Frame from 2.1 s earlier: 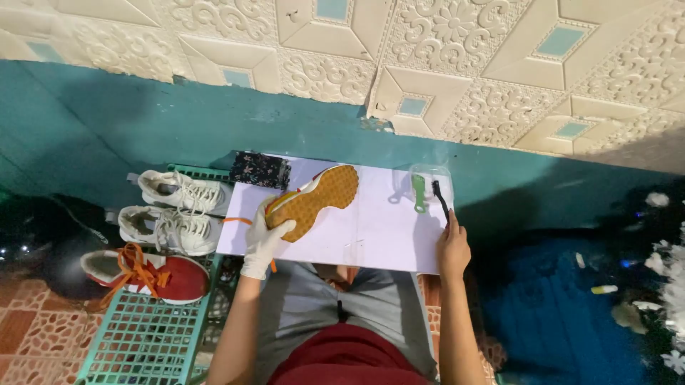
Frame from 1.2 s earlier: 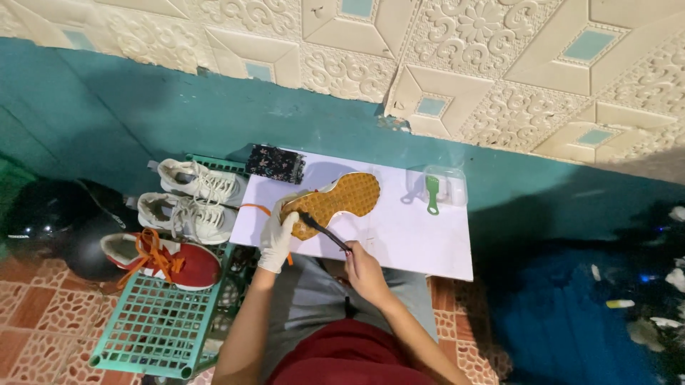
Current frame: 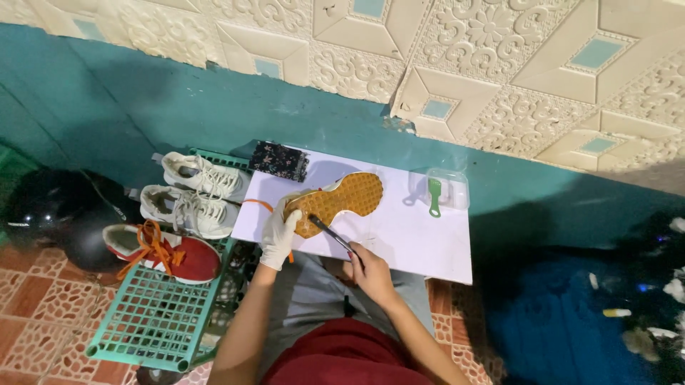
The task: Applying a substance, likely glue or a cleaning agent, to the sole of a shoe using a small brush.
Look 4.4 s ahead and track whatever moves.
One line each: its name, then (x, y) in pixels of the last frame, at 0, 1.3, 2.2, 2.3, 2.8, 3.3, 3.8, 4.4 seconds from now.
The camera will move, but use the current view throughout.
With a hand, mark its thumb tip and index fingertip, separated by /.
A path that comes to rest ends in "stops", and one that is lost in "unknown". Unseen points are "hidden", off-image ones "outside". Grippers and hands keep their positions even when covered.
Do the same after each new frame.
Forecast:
black toothbrush: (333, 235) (353, 234) (322, 227) (326, 238) (318, 225) (314, 229) (321, 252) (314, 256)
right hand: (353, 256)/(349, 246) (371, 252)/(370, 245) (340, 246)/(339, 238) (344, 258)/(342, 249) (333, 245)/(332, 239) (328, 251)/(324, 261) (334, 270)/(333, 274) (328, 278)/(329, 283)

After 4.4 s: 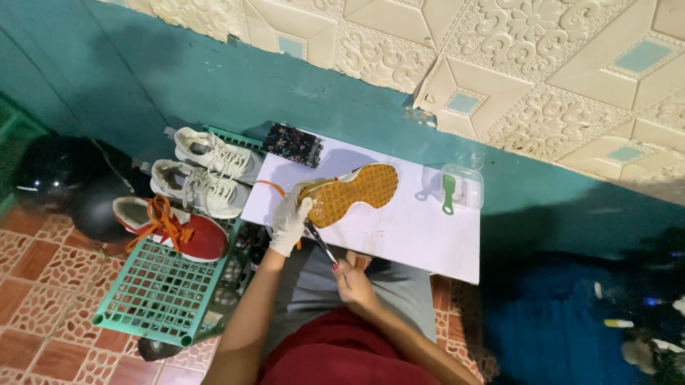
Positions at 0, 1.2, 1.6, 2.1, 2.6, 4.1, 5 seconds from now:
red sneaker with tan rubber sole: (348, 192) (351, 194) (352, 195) (353, 198) (352, 193) (358, 194) (360, 186)
black toothbrush: (322, 244) (329, 225) (322, 226) (326, 218) (473, 191) (380, 203) (397, 197)
left hand: (314, 192)/(317, 185) (334, 222)/(324, 185) (335, 222)/(323, 187) (337, 226)/(324, 187) (338, 215)/(330, 183) (347, 214)/(338, 179) (339, 202)/(328, 170)
right hand: (335, 267)/(335, 272) (343, 248)/(340, 259) (339, 243)/(340, 258) (344, 235)/(341, 249) (475, 213)/(475, 195) (393, 226)/(392, 223) (407, 214)/(407, 219)

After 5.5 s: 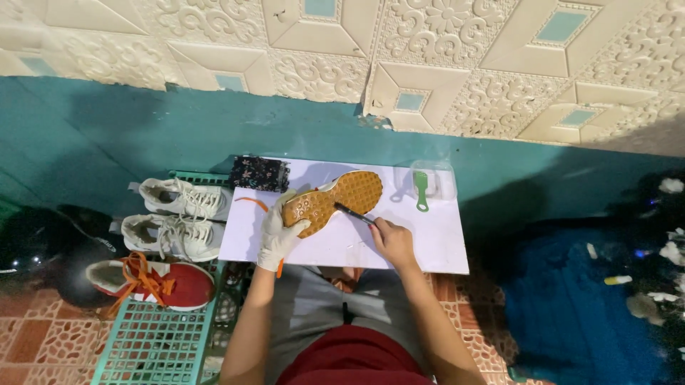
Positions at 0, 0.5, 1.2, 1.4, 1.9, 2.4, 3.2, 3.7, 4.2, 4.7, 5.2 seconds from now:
black toothbrush: (356, 215) (358, 211) (358, 208) (351, 211) (350, 212) (356, 207) (368, 199) (366, 201) (359, 206) (365, 200) (368, 200)
right hand: (371, 225)/(375, 227) (377, 226)/(376, 221) (376, 222)/(372, 215) (373, 226)/(369, 217) (370, 225)/(366, 216) (375, 223)/(378, 225) (382, 219)/(384, 223) (381, 220)/(383, 222) (376, 223)/(379, 224) (381, 218)/(382, 215) (383, 219)/(385, 215)

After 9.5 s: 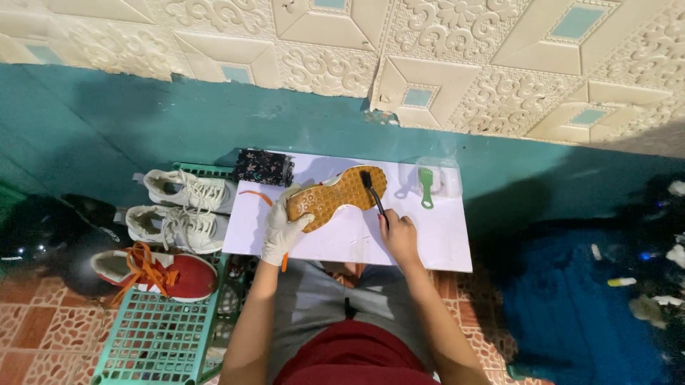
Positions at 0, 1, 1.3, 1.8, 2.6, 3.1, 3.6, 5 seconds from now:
red sneaker with tan rubber sole: (335, 194) (323, 185) (323, 185) (324, 185) (327, 191) stops
black toothbrush: (376, 197) (365, 199) (361, 204) (366, 203) (381, 195) (380, 195) (381, 196) (376, 199)
right hand: (382, 216)/(386, 218) (377, 218)/(378, 215) (372, 221)/(371, 217) (376, 220)/(376, 215) (385, 213)/(387, 211) stops

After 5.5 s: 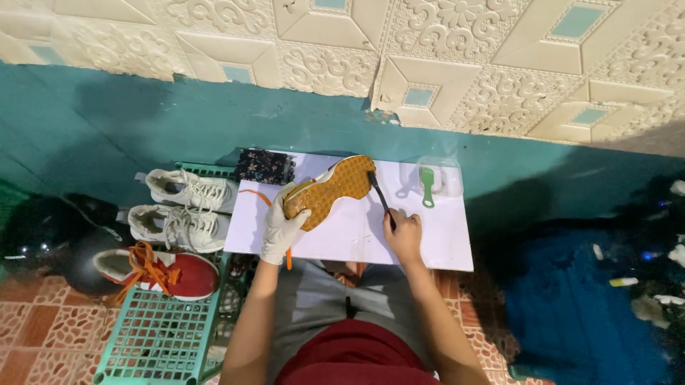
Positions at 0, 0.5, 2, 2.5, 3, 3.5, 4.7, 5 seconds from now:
left hand: (313, 209)/(297, 184) (313, 208)/(296, 185) (324, 229)/(304, 185) stops

